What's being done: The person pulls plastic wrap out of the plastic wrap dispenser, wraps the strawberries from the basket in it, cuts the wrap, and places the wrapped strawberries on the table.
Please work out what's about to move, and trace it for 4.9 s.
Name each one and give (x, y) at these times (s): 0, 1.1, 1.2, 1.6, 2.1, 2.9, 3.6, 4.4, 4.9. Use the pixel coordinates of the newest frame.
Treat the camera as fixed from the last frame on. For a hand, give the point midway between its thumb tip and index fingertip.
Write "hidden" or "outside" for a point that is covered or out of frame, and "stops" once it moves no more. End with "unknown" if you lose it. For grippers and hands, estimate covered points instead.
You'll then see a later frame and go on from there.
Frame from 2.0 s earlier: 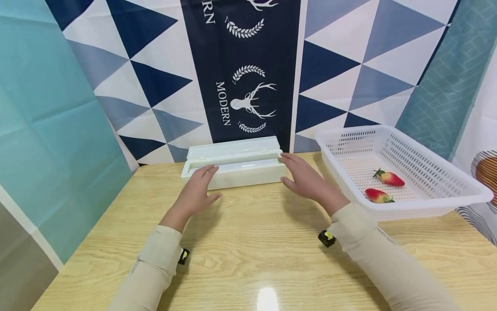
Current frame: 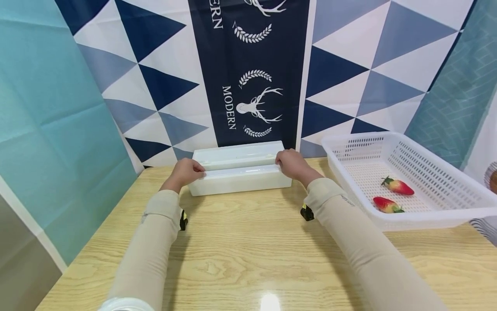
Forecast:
left hand: (213, 174) (231, 169) (228, 168) (218, 170) (219, 165) (214, 168) (208, 173) (209, 165) (204, 164)

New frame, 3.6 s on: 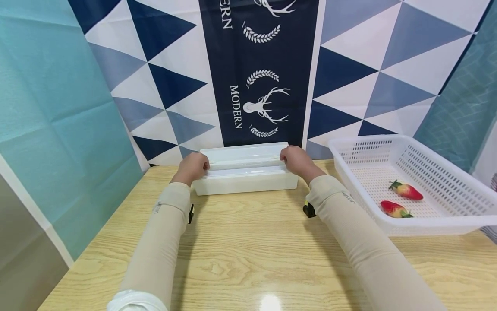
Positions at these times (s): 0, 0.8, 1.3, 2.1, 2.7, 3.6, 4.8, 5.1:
clear plastic wrap sheet: (245, 165) (244, 161) (244, 160) (244, 153) (244, 151) (243, 146) (243, 140) (242, 137)
left hand: (214, 170) (215, 163) (210, 161) (211, 150) (204, 145) (207, 134) (202, 120) (201, 116)
right hand: (292, 159) (291, 156) (293, 154) (294, 143) (296, 137) (298, 128) (300, 112) (301, 109)

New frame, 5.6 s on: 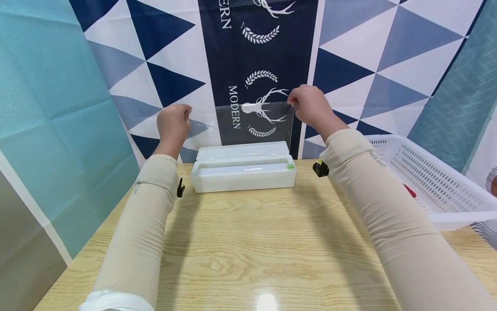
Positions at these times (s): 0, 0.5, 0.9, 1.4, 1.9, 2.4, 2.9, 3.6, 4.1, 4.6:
clear plastic wrap sheet: (241, 134) (241, 132) (242, 128) (241, 125) (241, 121) (239, 116) (238, 113) (239, 116) (240, 138) (246, 176)
left hand: (198, 111) (194, 103) (192, 97) (188, 89) (185, 82) (183, 73) (178, 66) (175, 77) (168, 128) (176, 202)
right hand: (301, 103) (301, 96) (304, 90) (305, 81) (306, 74) (307, 64) (307, 54) (316, 64) (324, 117) (331, 180)

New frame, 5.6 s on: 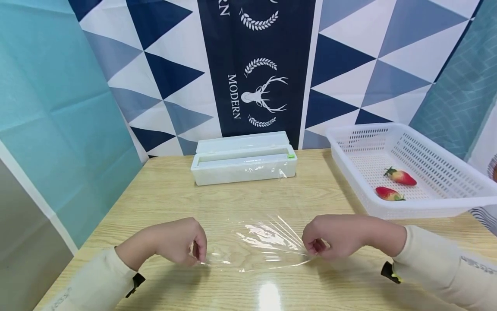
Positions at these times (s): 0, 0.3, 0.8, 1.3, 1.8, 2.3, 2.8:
left hand: (206, 263) (207, 270) (199, 278) (206, 281) (218, 277) (265, 250) (282, 246)
right hand: (327, 253) (326, 259) (324, 265) (327, 270) (330, 272) (333, 243) (364, 185)

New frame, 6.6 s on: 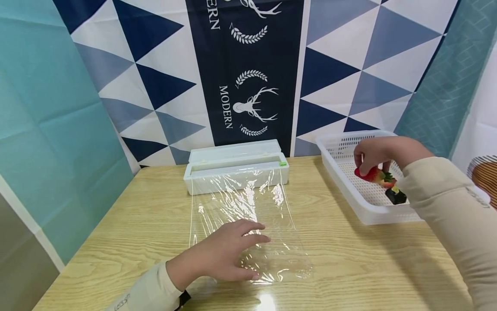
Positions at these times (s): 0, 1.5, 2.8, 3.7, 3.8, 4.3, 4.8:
red strawberry with green leaves: (370, 175) (299, 212) (249, 249) stops
left hand: (272, 258) (264, 256) (239, 252) (220, 278) (219, 279) (209, 282) (202, 295)
right hand: (366, 174) (301, 211) (254, 246) (254, 251) (255, 250) (292, 260) (319, 277)

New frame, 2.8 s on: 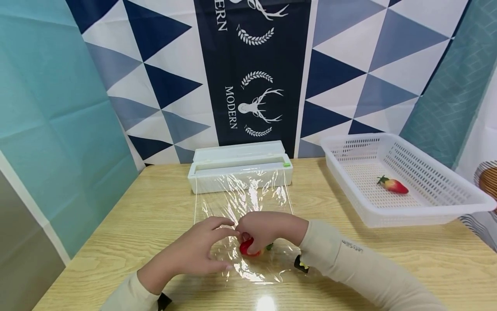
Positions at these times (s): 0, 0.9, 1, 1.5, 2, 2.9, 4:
left hand: (243, 251) (224, 276) (222, 278) (212, 280) (205, 292) (202, 279) (206, 253)
right hand: (258, 245) (257, 250) (259, 249) (295, 261) (322, 277) (320, 258) (313, 235)

